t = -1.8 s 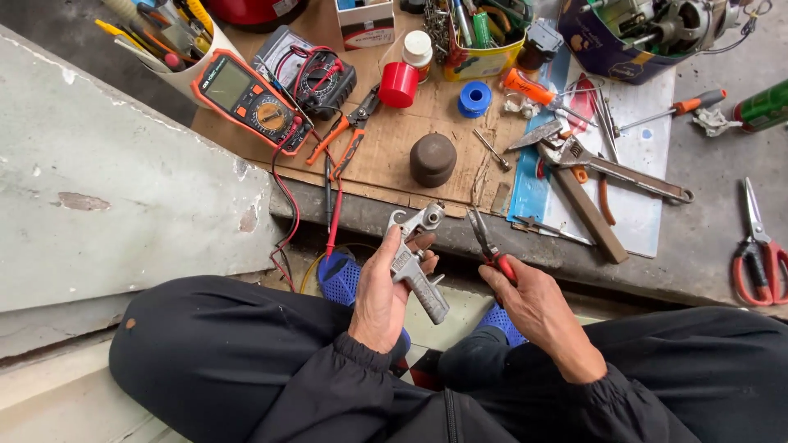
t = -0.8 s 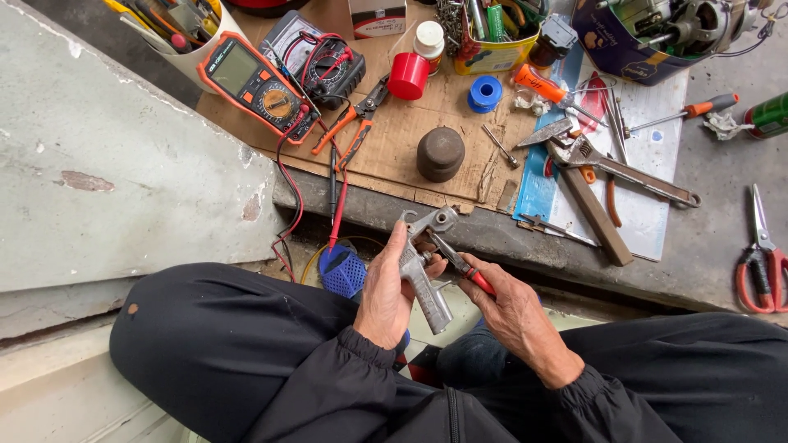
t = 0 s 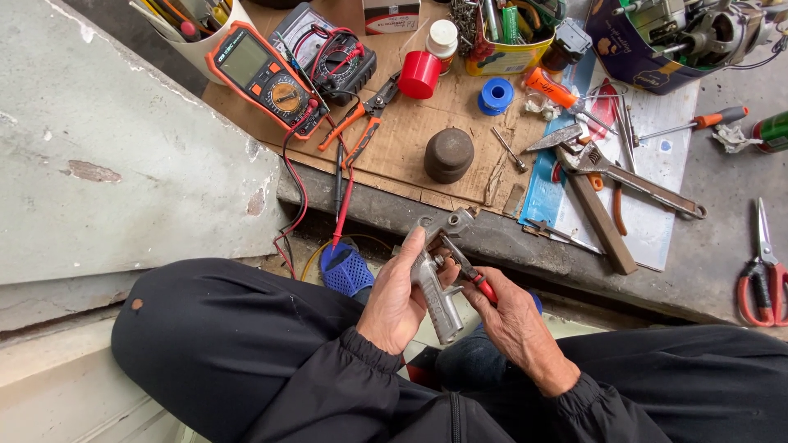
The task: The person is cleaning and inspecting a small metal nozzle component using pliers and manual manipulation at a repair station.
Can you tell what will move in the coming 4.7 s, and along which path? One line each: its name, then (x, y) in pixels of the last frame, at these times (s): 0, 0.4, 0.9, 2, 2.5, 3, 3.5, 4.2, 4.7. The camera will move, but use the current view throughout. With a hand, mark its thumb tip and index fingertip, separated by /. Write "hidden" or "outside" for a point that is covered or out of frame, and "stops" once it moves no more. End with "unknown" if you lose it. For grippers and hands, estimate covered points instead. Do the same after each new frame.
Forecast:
red-handled needle-nose pliers: (470, 271) (470, 279) (470, 278) (496, 210) stops
left hand: (416, 235)/(436, 237) (425, 239)/(439, 242) (424, 237)/(439, 244) (419, 232)/(435, 242) (428, 237)/(443, 239) (423, 236)/(440, 248) stops
right hand: (466, 292)/(466, 280) (460, 292)/(464, 297) (463, 293)/(470, 303) (450, 259)/(445, 265) (449, 269)/(443, 267) (443, 269)/(440, 268) (446, 275)/(439, 266) (450, 269)/(444, 269) (452, 271)/(440, 255)

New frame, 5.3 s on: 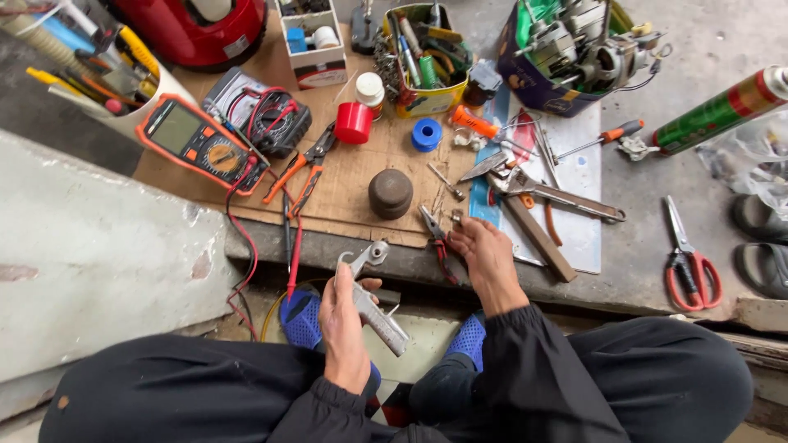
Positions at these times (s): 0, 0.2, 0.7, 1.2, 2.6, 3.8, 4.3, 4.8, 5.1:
silver metal air blow gun: (366, 302) (370, 291) (380, 271) (386, 280) (385, 305) (391, 304) (389, 301) stops
large adjustable wrench: (554, 196) (554, 196) (545, 187) (493, 280) (455, 310) (461, 308) (458, 310) (481, 313) (483, 313)
small metal nozzle fitting: (457, 217) (453, 193) stops
left hand: (340, 272)/(363, 269) (349, 266)/(368, 262) (365, 253)/(382, 239) (355, 250)/(387, 263) (362, 271)/(388, 274) (373, 273)/(390, 273) (369, 271)/(390, 281) (408, 304)/(401, 270) (406, 302)/(405, 268)
right hand: (468, 222)/(462, 218) (505, 194)/(502, 191) (525, 189)/(529, 178) (460, 282)/(452, 266) (409, 302)/(419, 272) (423, 300)/(439, 291) (420, 304)/(430, 292) (432, 303)/(447, 291) (437, 302)/(446, 283)

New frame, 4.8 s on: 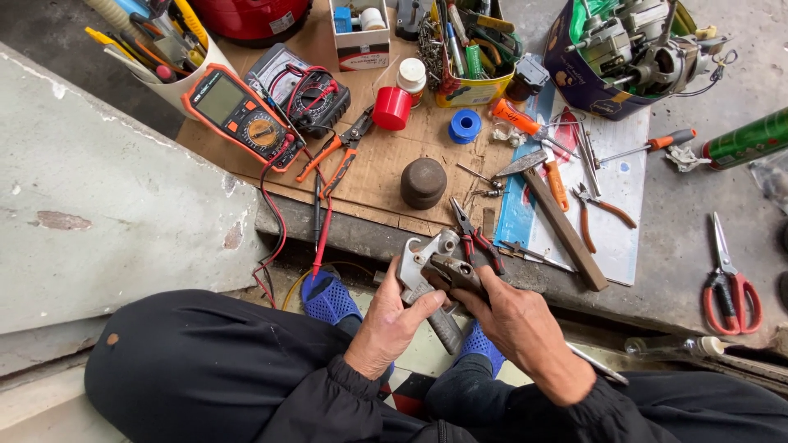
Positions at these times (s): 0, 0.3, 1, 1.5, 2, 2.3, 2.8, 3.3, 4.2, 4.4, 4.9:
large adjustable wrench: (515, 314) (517, 314) (522, 309) (511, 309) (496, 302) (498, 303) (508, 306) (497, 307) (499, 310) (522, 314) (516, 307)
left hand: (437, 298)/(431, 262) (435, 295)/(436, 261) (428, 277)/(431, 262) (410, 261)/(429, 256) (403, 257)/(434, 254) (409, 260)/(429, 262) (413, 266)/(433, 260) (408, 264)/(431, 265) (419, 268)/(431, 269) (424, 270)/(433, 267) (426, 269)/(431, 274)
right hand: (460, 300)/(476, 289) (464, 299)/(475, 281) (466, 295)/(479, 284) (469, 300)/(459, 268) (466, 300)/(458, 263) (467, 302)/(474, 283) (459, 296)/(473, 285) (468, 304)/(463, 281) (456, 298)/(469, 290) (462, 303)/(475, 292) (467, 300)/(460, 278)

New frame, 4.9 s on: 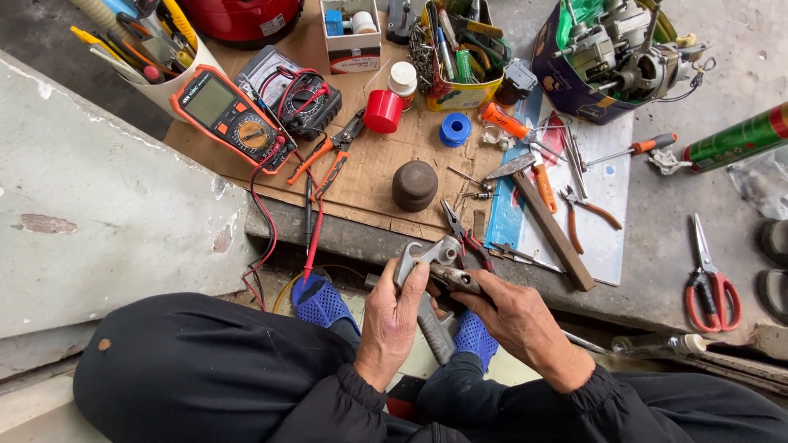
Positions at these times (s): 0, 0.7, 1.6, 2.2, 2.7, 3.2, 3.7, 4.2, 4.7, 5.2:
silver metal air blow gun: (421, 298) (391, 278) (387, 276) (398, 293) (402, 295) (403, 296) (411, 295) (426, 272) (414, 262) (407, 297)
red-handled needle-nose pliers: (463, 235) (463, 235) (476, 266) (442, 285) (444, 288) (446, 288) (461, 294) (470, 296) (467, 298) (452, 296)
large adjustable wrench: (512, 311) (574, 229) (572, 221) stops
left hand: (424, 274)/(428, 278) (366, 248)/(391, 240) (364, 243)/(386, 243) (379, 254)/(403, 252) (383, 257)/(403, 253) (385, 258)/(404, 255) (412, 274)/(418, 262) (434, 283)/(430, 257) (419, 271)/(414, 250) (399, 266)/(411, 255)
right hand: (464, 304)/(457, 282) (549, 211)/(544, 189) (461, 285)/(464, 305) (443, 308)/(442, 283) (444, 309)/(438, 285) (448, 309)/(439, 284) (454, 311)/(460, 319) (466, 316)/(470, 326) (466, 322)/(465, 331) (452, 319)/(450, 309)

